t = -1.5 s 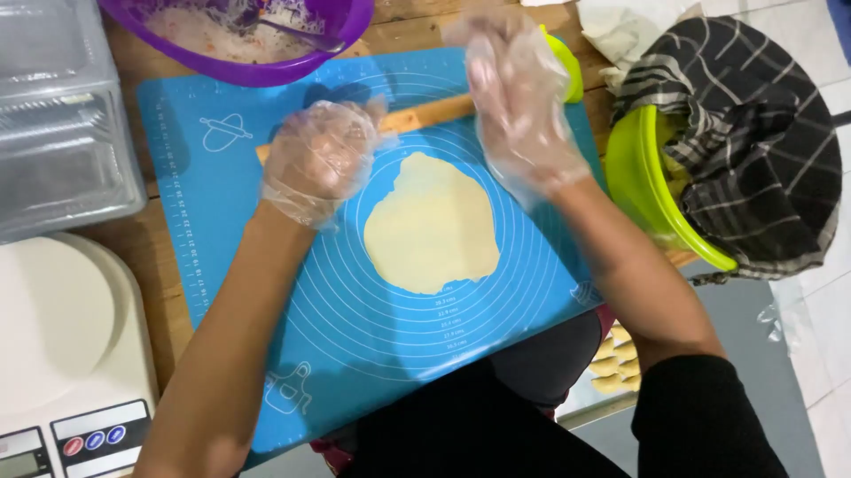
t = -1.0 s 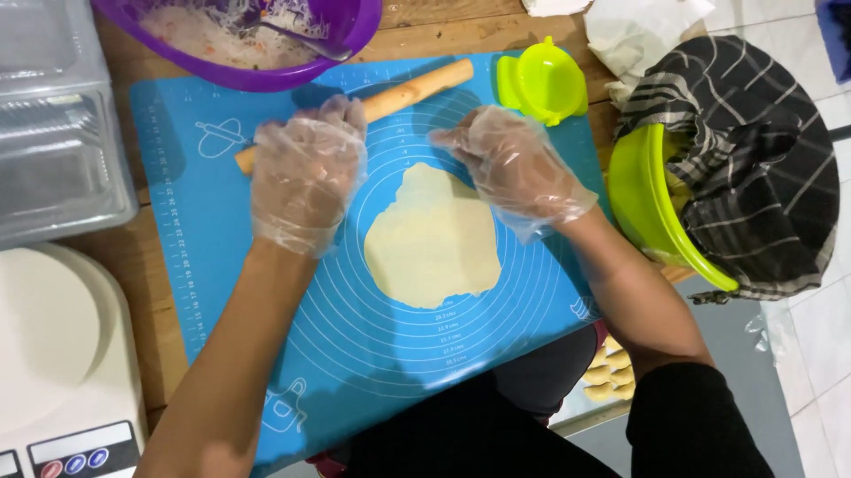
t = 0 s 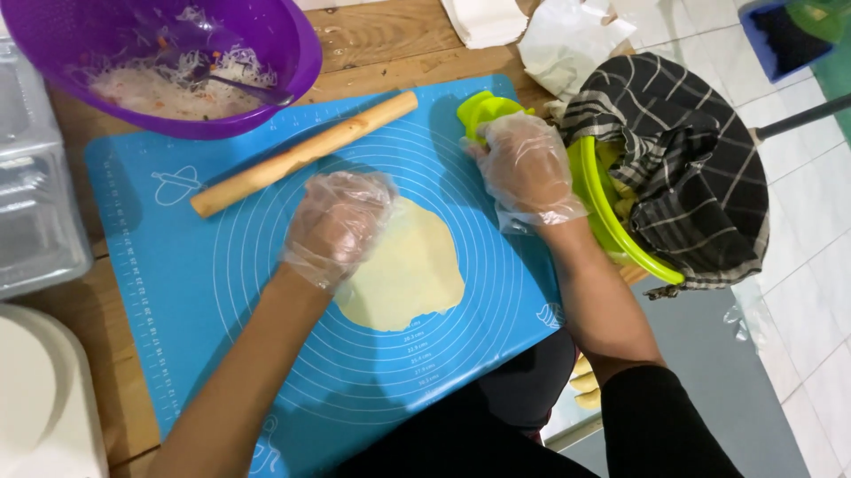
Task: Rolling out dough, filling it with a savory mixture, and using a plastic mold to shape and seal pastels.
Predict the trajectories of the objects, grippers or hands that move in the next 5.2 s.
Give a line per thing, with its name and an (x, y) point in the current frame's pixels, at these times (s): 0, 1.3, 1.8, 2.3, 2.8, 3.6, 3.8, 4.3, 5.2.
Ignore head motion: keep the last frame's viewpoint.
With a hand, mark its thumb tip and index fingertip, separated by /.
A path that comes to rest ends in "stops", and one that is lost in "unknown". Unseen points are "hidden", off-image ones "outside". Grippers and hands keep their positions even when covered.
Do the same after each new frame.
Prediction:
flat round dough sheet: (398, 266) (398, 266) (400, 263) (398, 260) (396, 261) (399, 265) (400, 264) (403, 273) (412, 299)
small green plastic pastel mold: (497, 125) (446, 163) (449, 160) (452, 157) (445, 151) (440, 147) (442, 153) stops
left hand: (381, 162)/(367, 188) (369, 160)/(368, 187) (354, 171)/(357, 197) (379, 158)/(373, 167) (381, 197)/(375, 214) (395, 207)/(386, 204) (397, 210)/(392, 209) (407, 229)/(404, 211) (354, 272)/(362, 274)
right hand: (468, 147)/(478, 134) (445, 165)/(452, 153) (441, 173)/(450, 159) (440, 181)/(445, 167) (420, 193)/(410, 179) (426, 200)/(414, 186) (425, 215)/(410, 190) (435, 235)/(423, 227) (450, 296)/(438, 284)

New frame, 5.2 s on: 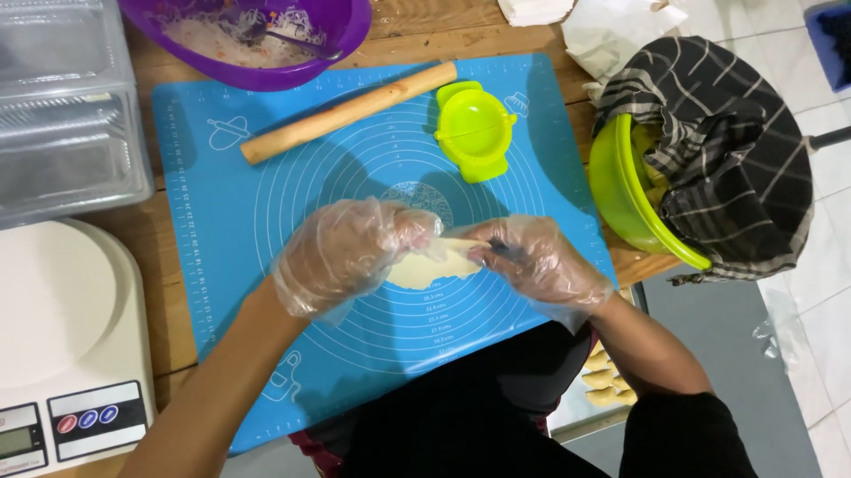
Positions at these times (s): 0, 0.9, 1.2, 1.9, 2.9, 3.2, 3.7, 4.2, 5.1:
flat round dough sheet: (433, 260) (503, 216) (511, 161) (488, 117) (490, 115) (492, 118) (487, 114) (485, 118) (480, 123)
left hand: (382, 230)/(388, 233) (478, 193)/(481, 183) (486, 107)/(482, 101) (478, 46)/(472, 67) (494, 37)/(475, 52) (488, 45)/(487, 47) (466, 50)/(476, 34) (467, 45)/(456, 62) (475, 48)/(467, 57)
right hand: (471, 256)/(461, 243) (547, 211)/(530, 199) (537, 159)/(533, 155) (528, 98)/(520, 94) (527, 101)/(522, 94) (525, 106)/(521, 104) (522, 96)/(521, 87) (513, 93)/(527, 84) (522, 97)/(524, 94)

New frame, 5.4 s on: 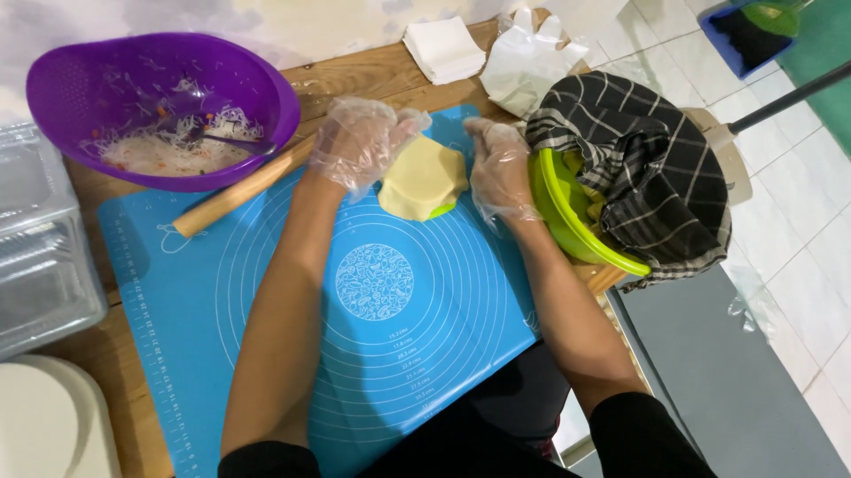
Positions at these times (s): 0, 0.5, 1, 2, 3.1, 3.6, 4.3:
flat round dough sheet: (422, 177) (416, 176) (415, 177) (403, 179) (397, 175) (399, 181) (405, 176)
left hand: (421, 122)/(393, 130) (418, 126)/(398, 134) (414, 128)/(398, 137) (395, 119)/(397, 123) (389, 126)/(381, 104) (385, 137)/(396, 92) (391, 140)/(381, 142)
right hand: (474, 138)/(461, 124) (446, 151)/(434, 125) (447, 141)/(445, 100) (409, 148)/(402, 113) (383, 171)/(369, 140) (396, 180)/(378, 144) (401, 228)/(389, 176)

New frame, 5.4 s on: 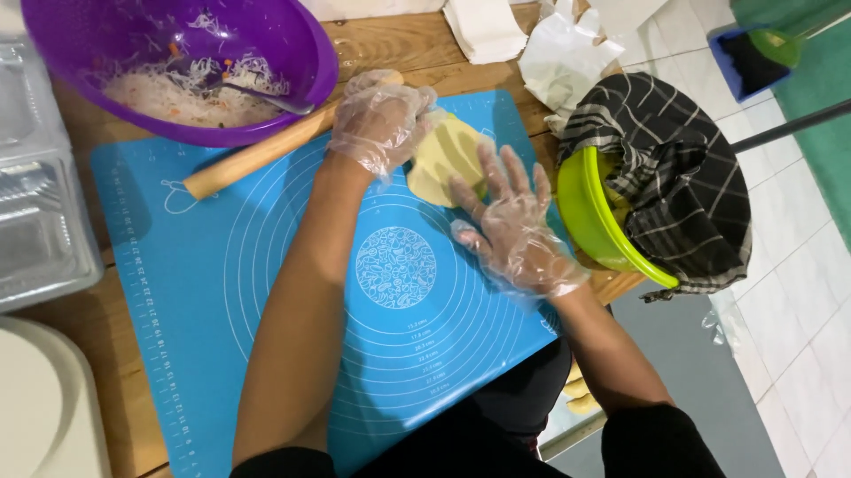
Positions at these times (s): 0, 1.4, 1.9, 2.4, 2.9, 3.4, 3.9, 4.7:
flat round dough sheet: (445, 159) (451, 160) (451, 160) (449, 160) (448, 160) (450, 164) (463, 175) (483, 163)
small green plastic pastel mold: hidden (465, 182) (464, 183) (465, 183) (464, 183) (468, 185) (484, 194) (513, 181)
left hand: (433, 116)/(415, 125) (434, 115)/(423, 115) (435, 114)/(426, 113) (436, 107)/(420, 106) (440, 114)/(428, 107) (454, 110)/(447, 109) (465, 121)/(449, 133) (477, 99)/(449, 119)
right hand: (454, 226)/(453, 170) (520, 189)/(531, 131) (495, 192)/(502, 140) (497, 144)/(525, 99) (533, 119)/(513, 83) (542, 137)/(508, 121) (547, 129)/(497, 144) (577, 115)/(503, 127)

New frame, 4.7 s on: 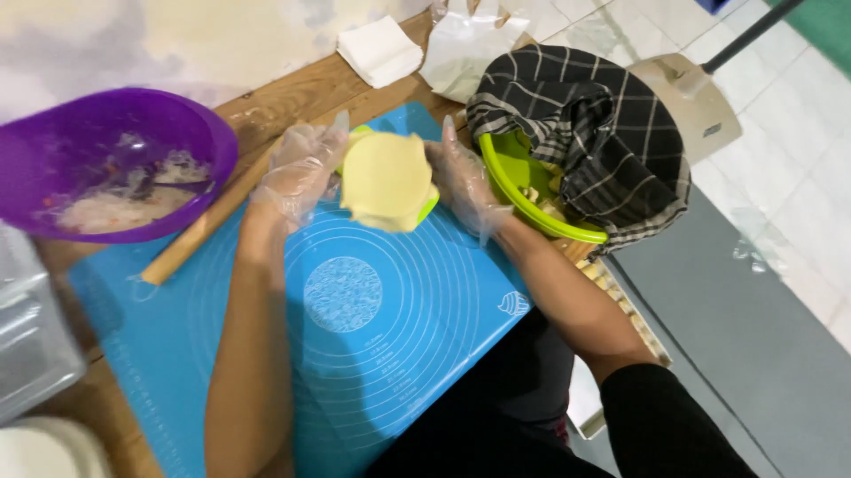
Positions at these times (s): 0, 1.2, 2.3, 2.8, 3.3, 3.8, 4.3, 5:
flat round dough sheet: (386, 179) (324, 230) (309, 227) (312, 226) (307, 227) (299, 226) (304, 227) (307, 228)
small green plastic pastel mold: (402, 190) (310, 227) (307, 226) (310, 225) (306, 228) stops
metal spoon: (175, 185) (175, 185) (99, 178) (98, 132) (133, 122) (162, 113) (187, 106) (47, 87)
left hand: (355, 127)/(348, 149) (259, 221)/(286, 235) (248, 222)/(282, 241) (252, 227)/(283, 242) (246, 224)/(281, 241) (242, 223)/(276, 243) (242, 226)/(277, 242) (251, 225)/(282, 241)
right hand: (440, 114)/(398, 141) (266, 155)/(254, 139) (98, 162)/(127, 159) (161, 157)/(177, 153) (202, 152)/(211, 148) (228, 139)/(231, 135) (196, 137)/(202, 138) (65, 216)/(74, 214)

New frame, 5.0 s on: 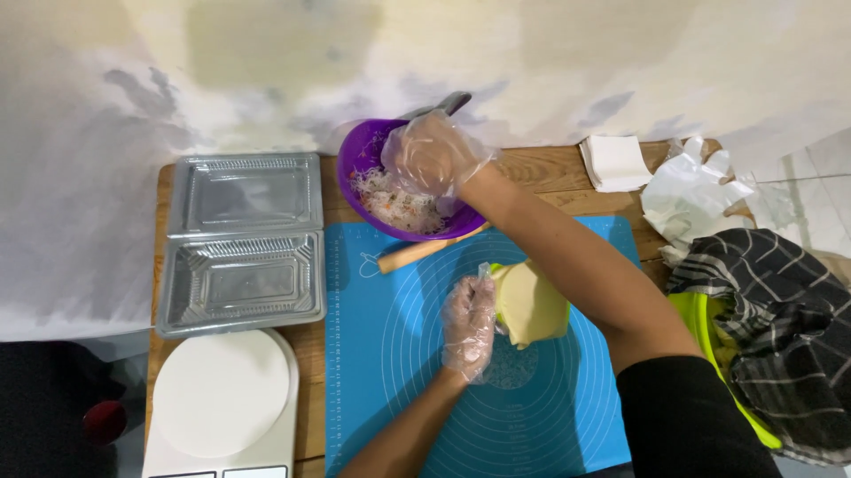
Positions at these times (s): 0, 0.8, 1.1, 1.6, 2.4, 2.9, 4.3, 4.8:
flat round dough sheet: (531, 303) (527, 296) (520, 288) (514, 285) (508, 283) (507, 283) (513, 282) (525, 285)
small green plastic pastel mold: (528, 300) (525, 296) (517, 287) (511, 282) (503, 279) (504, 278) (513, 278) (524, 282)
metal spoon: (432, 127) (470, 119) (481, 116) (562, 172) (596, 242) (595, 250) (456, 208) (456, 208)
spoonful of white noodle filling: hidden (409, 164) (416, 158) (484, 221) (515, 274) (512, 274) (510, 270) (524, 277)
left hand: (490, 278)/(498, 298) (479, 282)/(495, 285) (470, 281)/(485, 281) (470, 273)/(472, 276) (460, 268)/(471, 280) (460, 269)/(472, 279) (464, 274)/(477, 271) (473, 274)/(491, 285)
right hand: (385, 215)/(376, 208) (450, 124)/(462, 126) (421, 152)/(446, 138) (493, 172)/(536, 143) (535, 216)/(576, 192) (540, 241)/(566, 235) (499, 178)/(469, 187) (575, 270)/(556, 242)

